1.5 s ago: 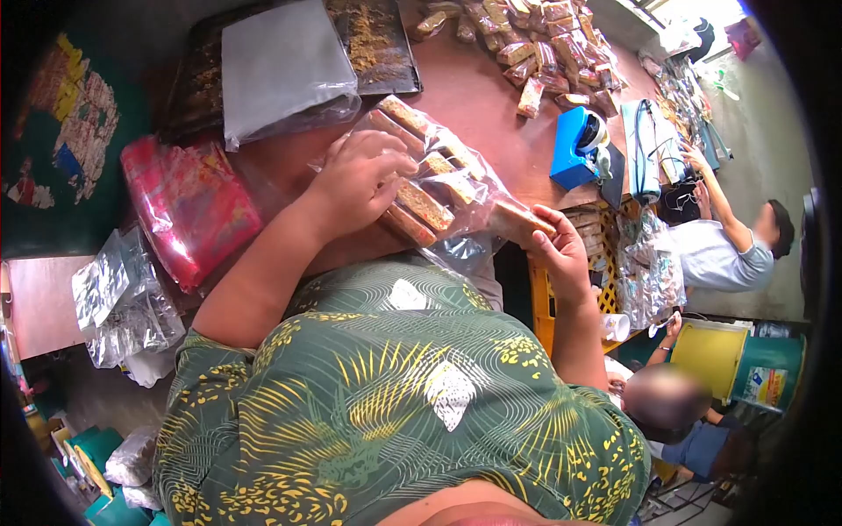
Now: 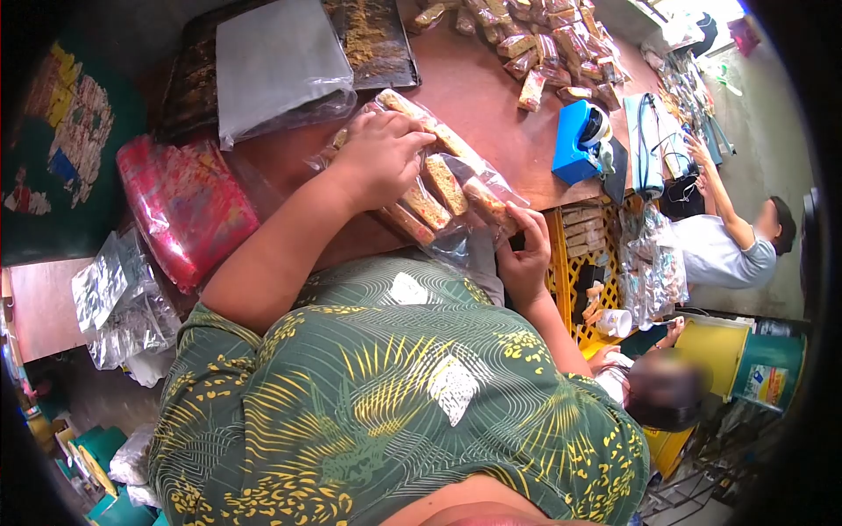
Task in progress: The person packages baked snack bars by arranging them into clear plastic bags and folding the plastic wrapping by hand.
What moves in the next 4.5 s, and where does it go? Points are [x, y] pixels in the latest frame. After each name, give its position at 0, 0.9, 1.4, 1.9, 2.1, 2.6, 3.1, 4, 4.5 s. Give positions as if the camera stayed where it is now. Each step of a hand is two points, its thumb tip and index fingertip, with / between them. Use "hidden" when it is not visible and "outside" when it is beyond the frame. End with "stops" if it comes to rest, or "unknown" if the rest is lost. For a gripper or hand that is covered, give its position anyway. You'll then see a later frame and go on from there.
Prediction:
clear plastic bag of snack bars: [418, 175] [414, 170] [412, 171] [421, 171] [416, 172] [406, 165] [420, 178] [396, 199] [395, 200]
wrapped baked snack bar: [487, 204] [462, 176] [453, 171] [446, 163] [446, 163] [446, 163] [445, 165] [430, 173] [430, 174]
left hand: [413, 158]/[428, 136] [419, 167]/[434, 139] [419, 174]/[436, 145] [395, 155]/[409, 130] [381, 173]/[388, 136] [469, 276]/[490, 233] [422, 126]/[428, 108] [353, 143]/[346, 146] [341, 146]/[340, 147]
right hand: [502, 234]/[507, 208] [470, 195]/[459, 173] [472, 208]/[475, 194] [551, 218]/[547, 232] [527, 213]/[532, 220] [465, 245]/[462, 225] [525, 173]/[527, 161] [430, 138]/[441, 145] [441, 140]/[448, 145]

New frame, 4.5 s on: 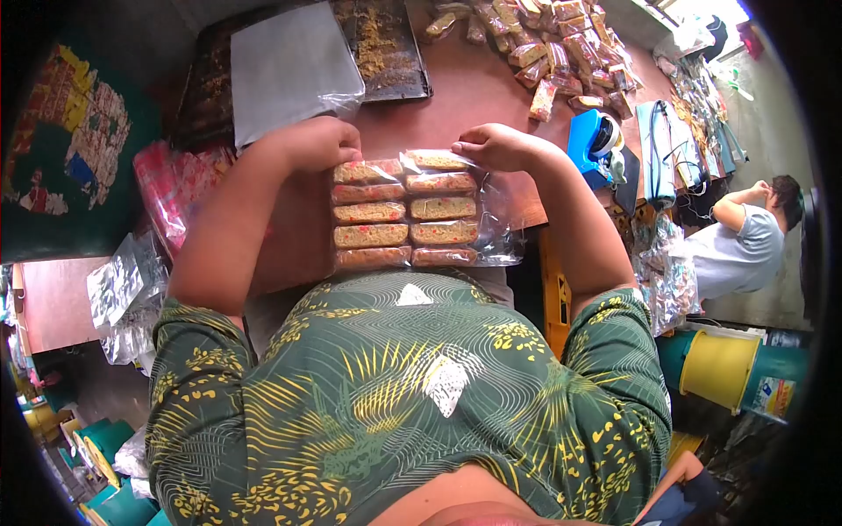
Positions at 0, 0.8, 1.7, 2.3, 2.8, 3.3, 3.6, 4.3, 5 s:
clear plastic bag of snack bars: [407, 210] [412, 198] [413, 183] [417, 172] [418, 176] [416, 175] [417, 173] [415, 166] [412, 157]
wrapped baked snack bar: [441, 184] [448, 182] [449, 200] [454, 184] [454, 188] [453, 187] [453, 187] [452, 177] [449, 168]
left hand: [354, 157]/[353, 157] [365, 127]/[362, 134] [361, 230]/[345, 233] [367, 229]/[353, 228] [367, 240]/[359, 239] [412, 247]/[420, 234] [417, 241]/[426, 231] [424, 242]/[438, 214] [404, 232]/[408, 213]
right hand: [452, 151]/[459, 156] [462, 139]/[466, 145] [465, 238]/[482, 236] [476, 219]/[485, 213] [485, 230]/[482, 224] [482, 231]/[474, 223] [471, 238]/[463, 229] [465, 229]/[458, 221] [463, 217]/[459, 210]

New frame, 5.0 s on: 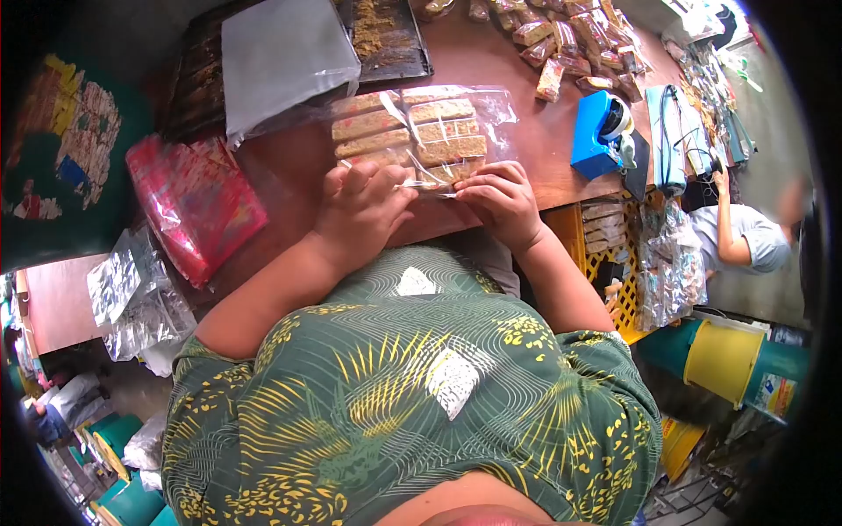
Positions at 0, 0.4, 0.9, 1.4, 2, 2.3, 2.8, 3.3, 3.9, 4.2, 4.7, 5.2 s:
clear plastic bag of snack bars: [412, 138] [413, 143] [413, 144] [409, 151] [404, 151] [403, 149] [401, 150] [398, 147] [392, 135] [392, 131] stops
wrapped baked snack bar: [451, 150] [451, 151] [452, 150] [451, 157] [443, 161] [442, 160] [440, 160] [437, 158] [430, 144] [429, 142] [432, 141] hidden
left hand: [405, 217]/[408, 197] [374, 229]/[379, 212] [352, 219]/[354, 217] [352, 237]/[356, 239] [335, 225]/[334, 218] [334, 221]/[331, 216] [333, 221]/[329, 215] [327, 205]/[321, 207] [318, 177]/[313, 175] [358, 194]/[395, 186] [360, 191]/[399, 178] [354, 185]/[378, 170]
right hand: [466, 201]/[463, 194] [468, 196]/[459, 192] [469, 200]/[460, 195] [471, 202]/[471, 196] [477, 209]/[471, 205] [477, 198]/[478, 192] [478, 203]/[489, 197] [476, 191]/[491, 186] [469, 168]/[480, 167] [470, 168]/[479, 167] [471, 165]/[477, 160] [391, 174]/[384, 125]

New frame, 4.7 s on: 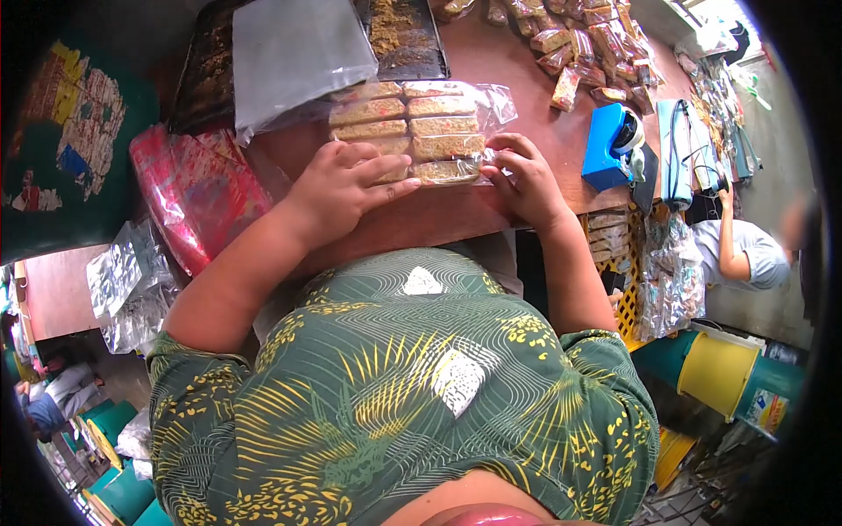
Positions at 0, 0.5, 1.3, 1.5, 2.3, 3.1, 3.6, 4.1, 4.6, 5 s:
left hand: [372, 194]/[413, 183] [366, 187]/[392, 174] [328, 190]/[321, 189] [325, 186]/[316, 185] [411, 169]/[422, 157] [414, 167]/[435, 157] [411, 167]/[430, 159] [421, 191]/[427, 180] [409, 203]/[417, 198] [410, 200]/[417, 197]
right hand: [484, 172]/[491, 167] [405, 178]/[400, 128] [415, 160]/[395, 130] [417, 160]/[397, 128] [438, 150]/[428, 112] [633, 152]/[623, 162] [518, 187]/[529, 169] [477, 186]/[466, 159] [476, 192]/[462, 163] [479, 193]/[462, 168]

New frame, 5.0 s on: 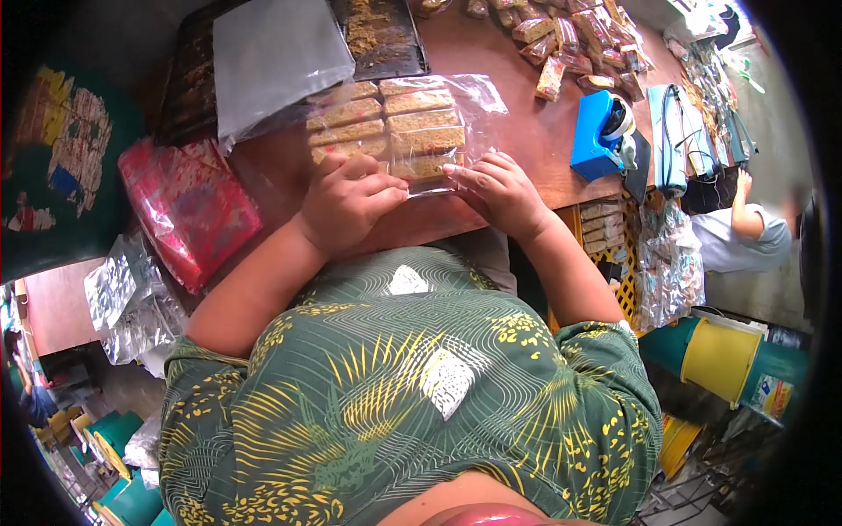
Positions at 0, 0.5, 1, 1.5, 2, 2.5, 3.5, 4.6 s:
left hand: [392, 200]/[399, 196] [393, 197]/[397, 194] [395, 197]/[399, 195] [396, 199]/[405, 193] [397, 194]/[401, 189] [400, 195]/[400, 189] [394, 197]/[393, 193] [393, 178]/[382, 174]

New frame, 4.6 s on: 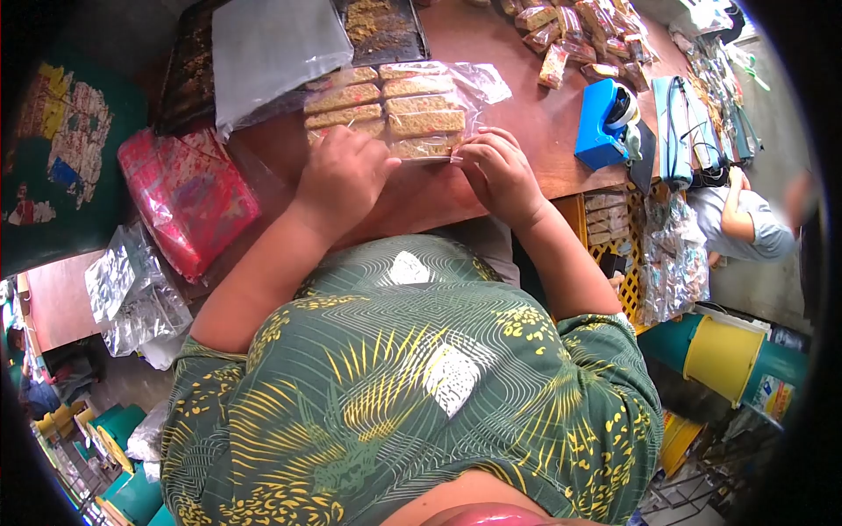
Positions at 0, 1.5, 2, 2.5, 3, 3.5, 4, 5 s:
left hand: [392, 164]/[381, 159] [389, 153]/[410, 144] [363, 160]/[358, 136] [346, 189]/[330, 182] [346, 203]/[331, 201] [345, 208]/[332, 204] [343, 207]/[332, 204] [336, 208]/[330, 207]
right hand: [461, 161]/[457, 152] [431, 157]/[435, 134] [412, 125]/[431, 74] [398, 133]/[406, 73] [632, 136]/[625, 135] [621, 111]/[618, 115] [633, 102]/[626, 105] [620, 124]/[631, 117]

